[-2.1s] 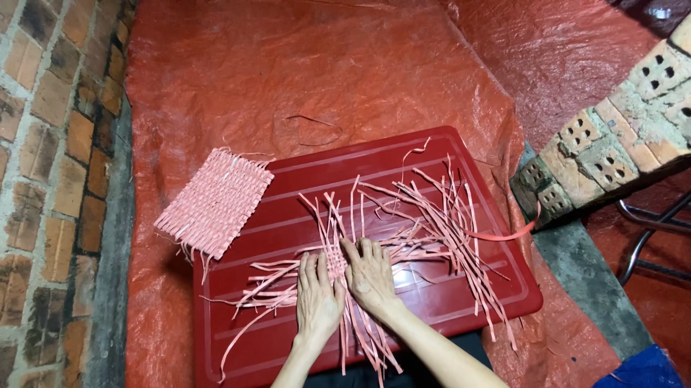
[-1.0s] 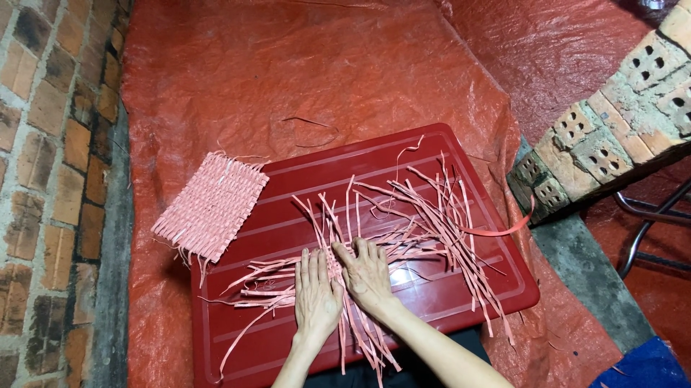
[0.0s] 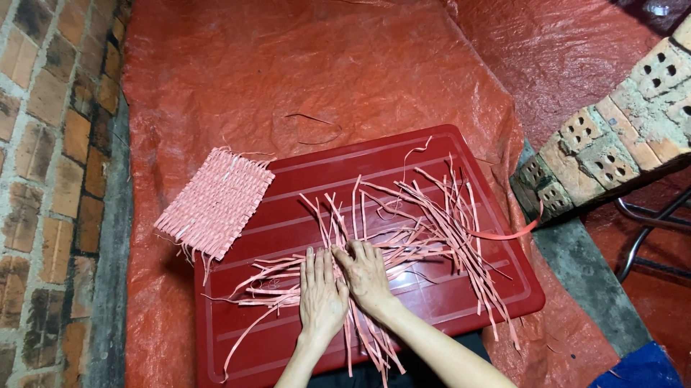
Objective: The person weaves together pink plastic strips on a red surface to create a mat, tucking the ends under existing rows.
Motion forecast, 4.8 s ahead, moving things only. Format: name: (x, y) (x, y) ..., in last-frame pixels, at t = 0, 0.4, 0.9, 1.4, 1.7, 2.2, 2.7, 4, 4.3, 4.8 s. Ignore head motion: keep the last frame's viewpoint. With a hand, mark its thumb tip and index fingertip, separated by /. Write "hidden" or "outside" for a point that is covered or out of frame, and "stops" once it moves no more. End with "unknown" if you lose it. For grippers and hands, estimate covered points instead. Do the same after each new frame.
partly woven pink mat: (340, 268) (350, 264) (352, 262) (350, 261) (350, 261) (351, 261) (351, 274) (349, 260) stops
left hand: (338, 281)/(327, 251) (337, 273)/(326, 249) (344, 265)/(338, 244) (343, 264)/(339, 242) (342, 264)/(340, 238) (342, 264)/(341, 239) (295, 276)/(304, 256) (346, 272)/(338, 246) stops
right hand: (338, 271)/(335, 246) (385, 244)/(369, 222) (360, 261)/(354, 240) (360, 262)/(347, 241) (359, 264)/(348, 238) (357, 264)/(349, 238) (424, 269)/(403, 254) (363, 272)/(363, 243) (368, 260)/(368, 229) (371, 259)/(365, 230)

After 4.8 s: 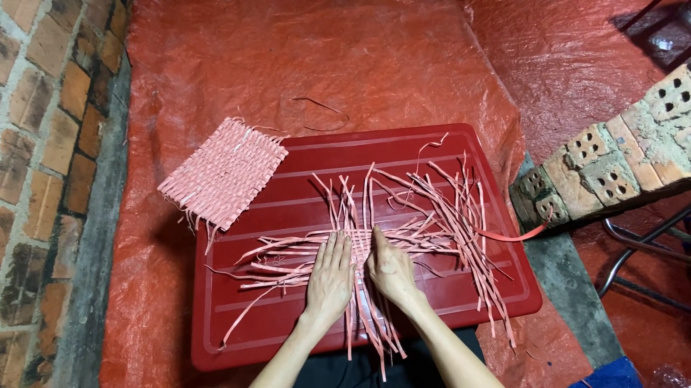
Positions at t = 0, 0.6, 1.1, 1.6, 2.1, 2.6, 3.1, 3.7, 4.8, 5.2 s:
long pink plastic strip: hidden hidden hidden hidden hidden (490, 254) (495, 250) (522, 202) (376, 285) (365, 223)
left hand: (355, 267)/(350, 238) (356, 266)/(350, 240) (327, 251)/(335, 226) (327, 295)/(335, 285) (312, 296)/(318, 288) (316, 295)/(322, 289) (316, 296)/(322, 291) (318, 295)/(323, 289) (307, 303)/(318, 292) (345, 241)/(355, 227)
right hand: (380, 256)/(377, 226) (373, 259)/(374, 233) (416, 282)/(401, 274) (423, 290)/(411, 277) (512, 235)/(509, 228) (484, 257)/(488, 261) (492, 255)/(494, 261) (527, 226)/(525, 227) (457, 298)/(446, 279) (366, 240)/(365, 224)

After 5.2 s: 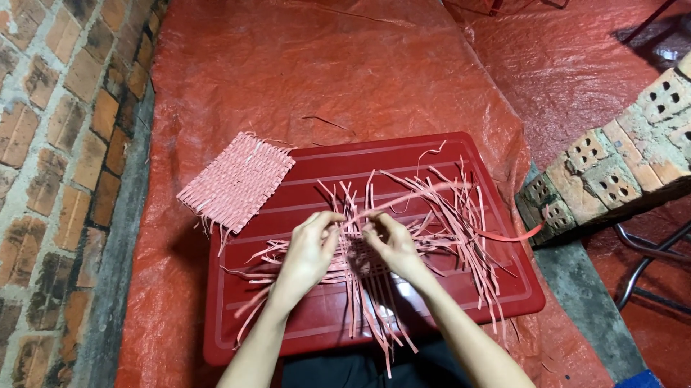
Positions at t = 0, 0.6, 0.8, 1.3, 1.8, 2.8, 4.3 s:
long pink plastic strip: (356, 219) (443, 183) (434, 193) (377, 253) (376, 251) (380, 228) (364, 226)
left hand: (338, 233)/(347, 221) (349, 224)/(356, 209) (346, 249)/(350, 232) (349, 258)/(340, 242) (350, 259)/(339, 241) (348, 259)/(350, 240) (349, 262)/(351, 239)
right hand: (359, 234)/(358, 221) (454, 171)/(444, 153) (435, 171)/(420, 166) (362, 247)/(358, 237) (363, 250)/(357, 239) (367, 223)/(359, 228) (360, 224)/(359, 230)

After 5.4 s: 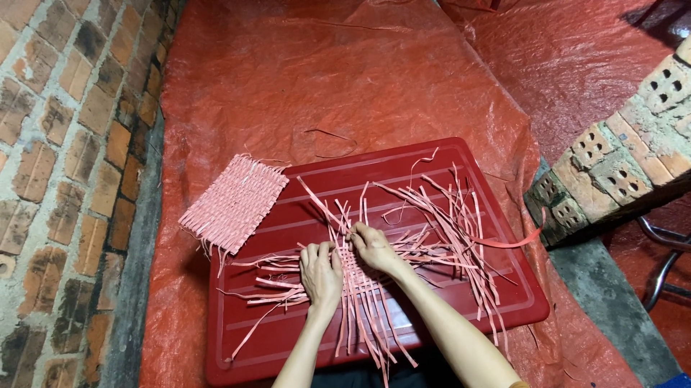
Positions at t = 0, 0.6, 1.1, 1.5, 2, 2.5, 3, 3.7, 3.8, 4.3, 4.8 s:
left hand: (336, 256)/(334, 251) (332, 251)/(338, 237) (328, 248)/(335, 238) (344, 248)/(333, 236) (339, 249)/(335, 239) (335, 247)/(336, 238) (337, 246)/(339, 237) (332, 245)/(329, 235) (332, 247)/(331, 235) (332, 244)/(333, 237) (327, 250)/(326, 236)

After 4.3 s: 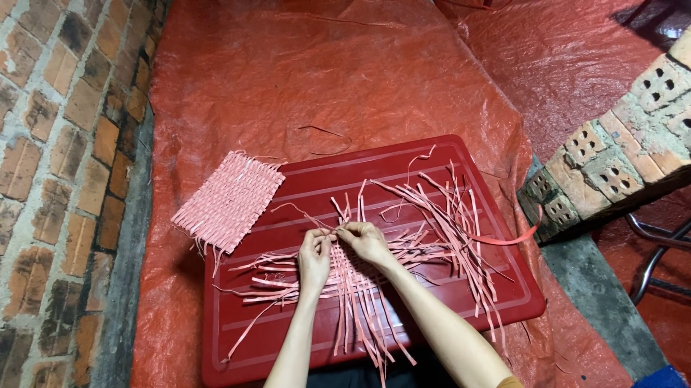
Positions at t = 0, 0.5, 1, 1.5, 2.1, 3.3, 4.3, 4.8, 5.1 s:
left hand: (326, 240)/(327, 233) (321, 245)/(320, 232) (317, 242)/(305, 226) (316, 245)/(314, 236) (316, 247)/(317, 235) (321, 239)/(322, 236) stops

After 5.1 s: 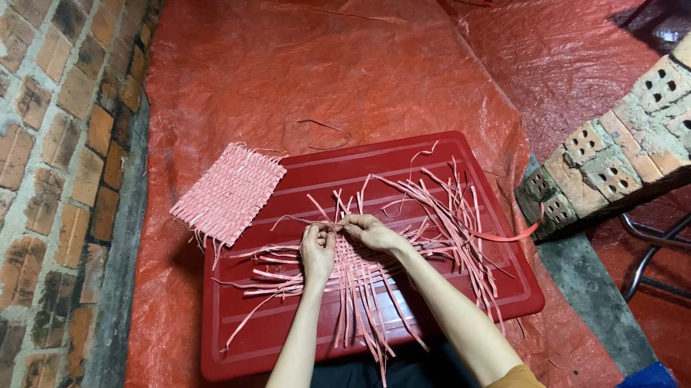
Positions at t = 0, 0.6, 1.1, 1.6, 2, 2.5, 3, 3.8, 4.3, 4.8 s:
left hand: (330, 234)/(328, 228) (330, 232)/(329, 227) (329, 238)/(334, 230) (328, 237)/(332, 227) (327, 238)/(336, 229) (326, 242)/(325, 223) (331, 239)/(330, 229) (342, 254)/(335, 233) stops
right hand: (343, 225)/(333, 229) (347, 225)/(335, 227) (351, 229)/(335, 218) (345, 232)/(342, 226) (347, 235)/(348, 236) (345, 236)/(344, 235) (341, 222)/(339, 226) (342, 228)/(343, 225) (345, 228)/(345, 225) (342, 230)/(340, 227)

